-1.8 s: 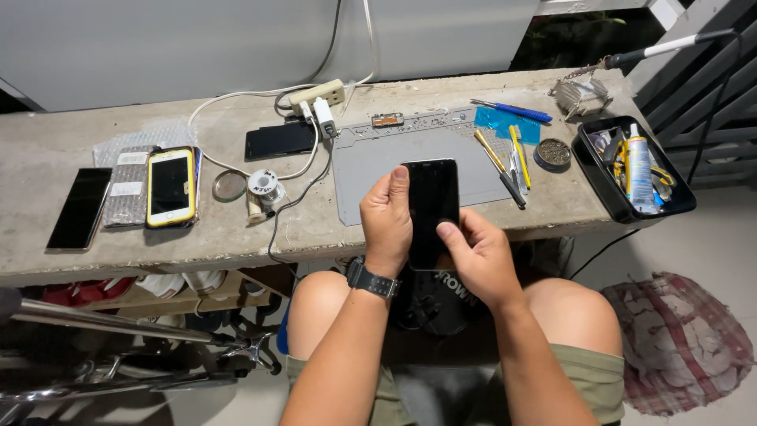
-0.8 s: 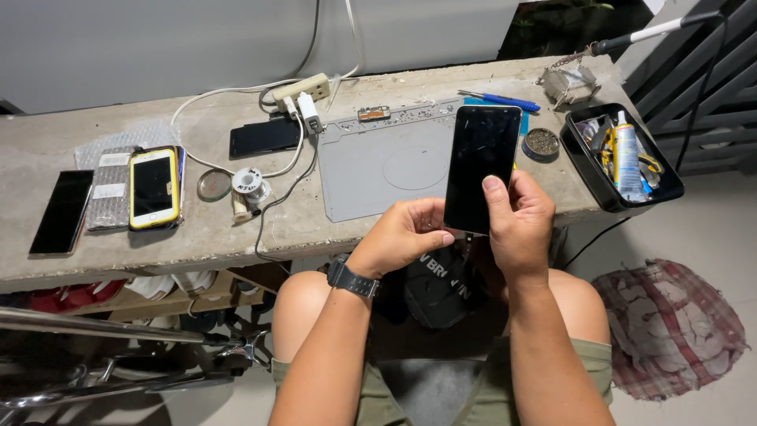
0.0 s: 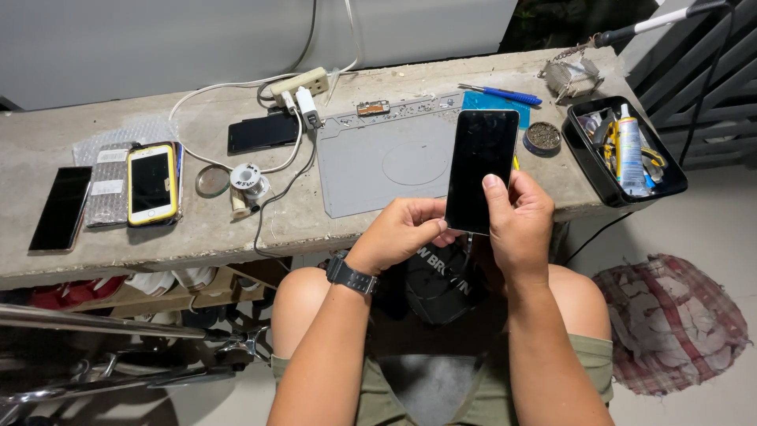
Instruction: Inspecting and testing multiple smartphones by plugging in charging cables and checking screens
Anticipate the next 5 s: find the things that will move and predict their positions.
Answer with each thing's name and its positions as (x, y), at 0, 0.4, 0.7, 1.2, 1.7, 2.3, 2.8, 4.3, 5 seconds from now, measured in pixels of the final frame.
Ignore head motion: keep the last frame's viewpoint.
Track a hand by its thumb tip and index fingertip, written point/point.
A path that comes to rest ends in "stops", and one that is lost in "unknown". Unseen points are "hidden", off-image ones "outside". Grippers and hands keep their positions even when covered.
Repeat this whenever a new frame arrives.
gold Samsung smartphone: (481, 172) (482, 174) (481, 175) (481, 177) (479, 176) (480, 174) (475, 181) (444, 200) (435, 210)
left hand: (448, 225)/(464, 211) (449, 229)/(464, 213) (448, 231)/(461, 215) (447, 232)/(461, 216) (448, 232)/(460, 217) (438, 210)/(450, 205) (445, 229)/(456, 218) (433, 195)/(431, 192) (410, 179)/(413, 176)
right hand: (491, 177)/(489, 194) (492, 179)/(489, 194) (492, 181)/(488, 195) (493, 185)/(489, 195) (490, 185)/(486, 193) (484, 191)/(485, 205) (481, 197)/(477, 189) (452, 211)/(447, 199) (441, 222)/(437, 214)

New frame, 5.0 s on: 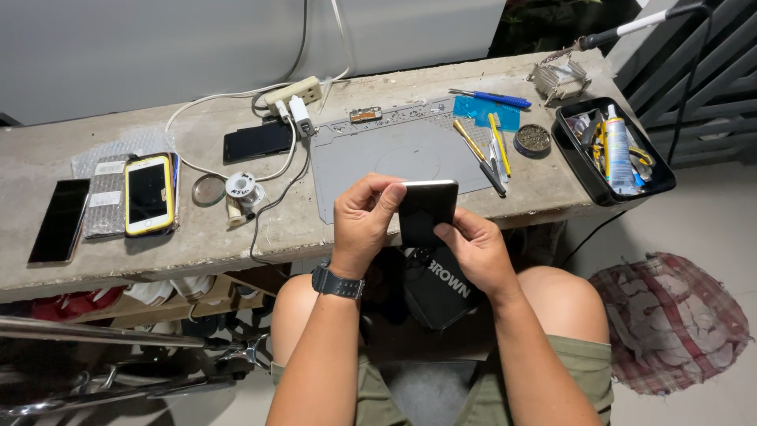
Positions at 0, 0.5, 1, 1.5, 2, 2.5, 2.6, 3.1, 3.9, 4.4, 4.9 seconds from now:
gold Samsung smartphone: (427, 213) (480, 190) (480, 191) (480, 189) (476, 190) (446, 200) (440, 202) (424, 195) (425, 193) (438, 195) (433, 209)
left hand: (401, 183)/(404, 180) (431, 225)/(438, 221) (443, 246)/(445, 227) (436, 243)/(445, 222) (429, 233)/(437, 214) (417, 204)/(423, 186) (432, 218)/(432, 206) (412, 201)/(412, 200) (416, 199)/(416, 197) (429, 214)/(428, 201) (452, 221)/(433, 191)
right hand: (434, 225)/(430, 217) (483, 203)/(483, 202) (483, 195)/(482, 215) (485, 192)/(483, 205) (486, 197)/(481, 203) (453, 206)/(453, 226) (447, 203)/(446, 225) (454, 212)/(434, 206) (439, 220)/(436, 209) (445, 214)/(440, 207) (438, 225)/(413, 222)

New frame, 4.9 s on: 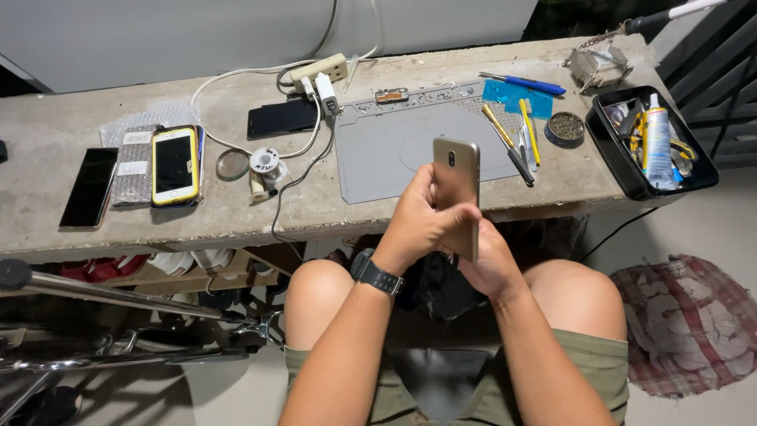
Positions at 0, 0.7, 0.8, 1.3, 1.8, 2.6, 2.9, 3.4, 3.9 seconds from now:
gold Samsung smartphone: (457, 195) (457, 194) (456, 194) (442, 199) (422, 198) (444, 212) (460, 205) (490, 219) (447, 210)
left hand: (477, 208)/(457, 177) (441, 176)/(449, 185) (440, 175)/(449, 185) (456, 187)/(446, 170) (405, 158)/(439, 151) (434, 172)/(473, 190) (454, 187)/(493, 181) (490, 194)/(515, 208) (453, 178)/(477, 182)
right hand: (461, 213)/(434, 208) (493, 197)/(438, 210) (493, 198)/(439, 208) (466, 202)/(424, 221) (423, 239)/(425, 195) (458, 246)/(479, 174) (473, 239)/(488, 154) (550, 184)/(570, 149) (468, 239)/(454, 232)

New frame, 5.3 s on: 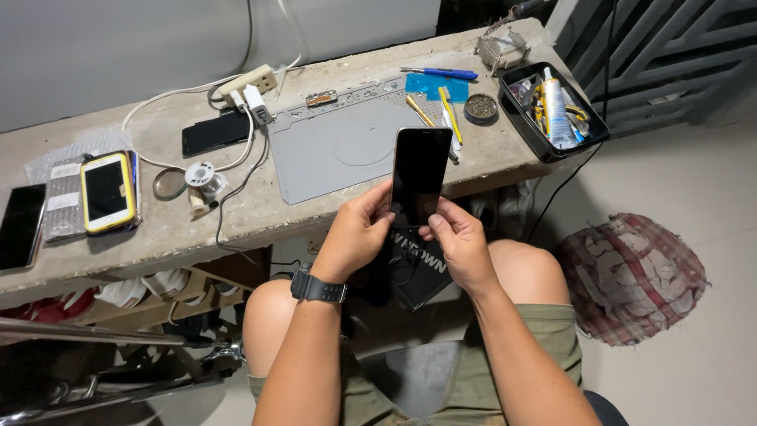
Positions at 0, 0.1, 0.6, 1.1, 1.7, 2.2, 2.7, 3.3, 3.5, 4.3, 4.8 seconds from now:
gold Samsung smartphone: (419, 178) (417, 178) (424, 189) (422, 205) (413, 233) (420, 239) (416, 238) (433, 239) (431, 237) (392, 214) (405, 233)
left hand: (392, 215)/(401, 174) (390, 217)/(399, 174) (383, 247)/(399, 189) (385, 255)/(399, 203) (394, 235)/(399, 218) (403, 239)/(406, 223) (395, 237)/(400, 219) (423, 247)/(421, 226) (426, 242)/(448, 243) (369, 216)/(400, 213) (386, 219)/(437, 250)
right hand: (431, 214)/(426, 198) (427, 218)/(424, 198) (427, 231)/(424, 213) (430, 232)/(423, 221) (443, 214)/(429, 205) (458, 185)/(447, 217) (458, 188)/(438, 186) (454, 177)/(441, 179) (455, 177)/(442, 179) (418, 248)/(381, 230) (439, 208)/(404, 181)

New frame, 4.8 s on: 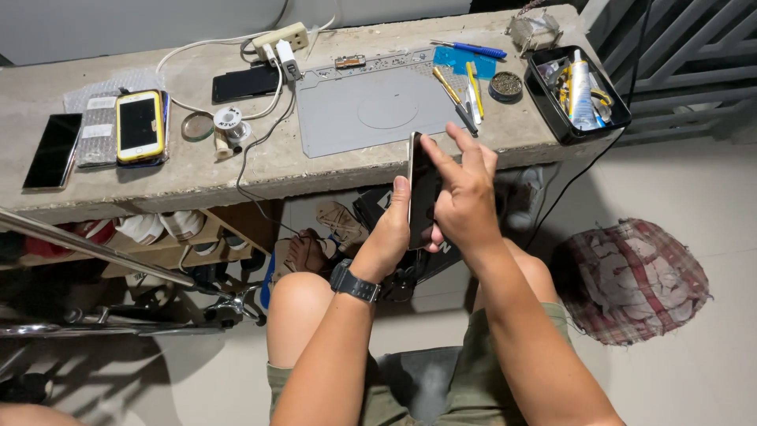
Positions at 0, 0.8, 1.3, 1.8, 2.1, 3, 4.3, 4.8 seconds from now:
gold Samsung smartphone: (419, 192) (373, 169) (373, 169) (346, 165) (346, 167) (310, 167) (191, 141) (49, 112)
left hand: (402, 175)/(447, 213) (341, 169)/(389, 159) (343, 166)/(389, 155) (311, 164)/(366, 152) (315, 168)/(360, 154) (314, 173)/(340, 161) (177, 146)/(218, 133) (58, 116)/(90, 119)
right hand: (454, 172)/(424, 139) (421, 228)/(419, 231) (397, 205)/(426, 173) (446, 203)/(431, 211) (401, 232)/(381, 206) (377, 229)/(372, 224) (377, 195)/(367, 185) (365, 171)/(356, 169)

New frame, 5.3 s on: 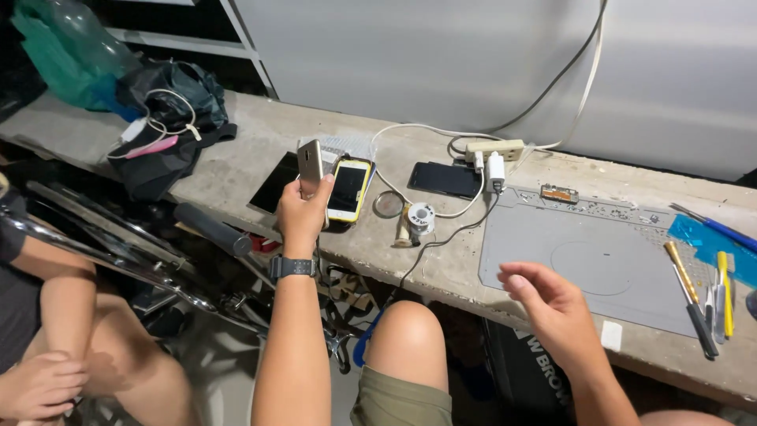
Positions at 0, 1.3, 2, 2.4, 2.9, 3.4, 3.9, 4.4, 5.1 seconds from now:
gold Samsung smartphone: (311, 172) (354, 179) (302, 183) (296, 193) (296, 198) (299, 181) (324, 165) (325, 171) (322, 172)
white phone in yellow case: (347, 189) (370, 194) stops
bubble-wrap package with white labels: (328, 163) (328, 163) (328, 163) (321, 177) (321, 174) (406, 135) (428, 245) (427, 254) (430, 270)
left hand: (329, 179)/(322, 190) (362, 179)/(354, 190) (319, 181)/(312, 199) (306, 184)/(301, 199) (302, 190)/(302, 203) (324, 185)/(290, 191) (341, 169)/(313, 164) (322, 166)/(311, 162) (307, 216)/(310, 212)
right hand: (512, 280)/(499, 270) (366, 219)/(394, 196) (359, 205)/(357, 188) (342, 171)/(339, 154) (324, 146)/(328, 136) (432, 116)/(438, 93) (460, 215)/(461, 200) (459, 226)/(459, 210) (463, 242)/(463, 226)

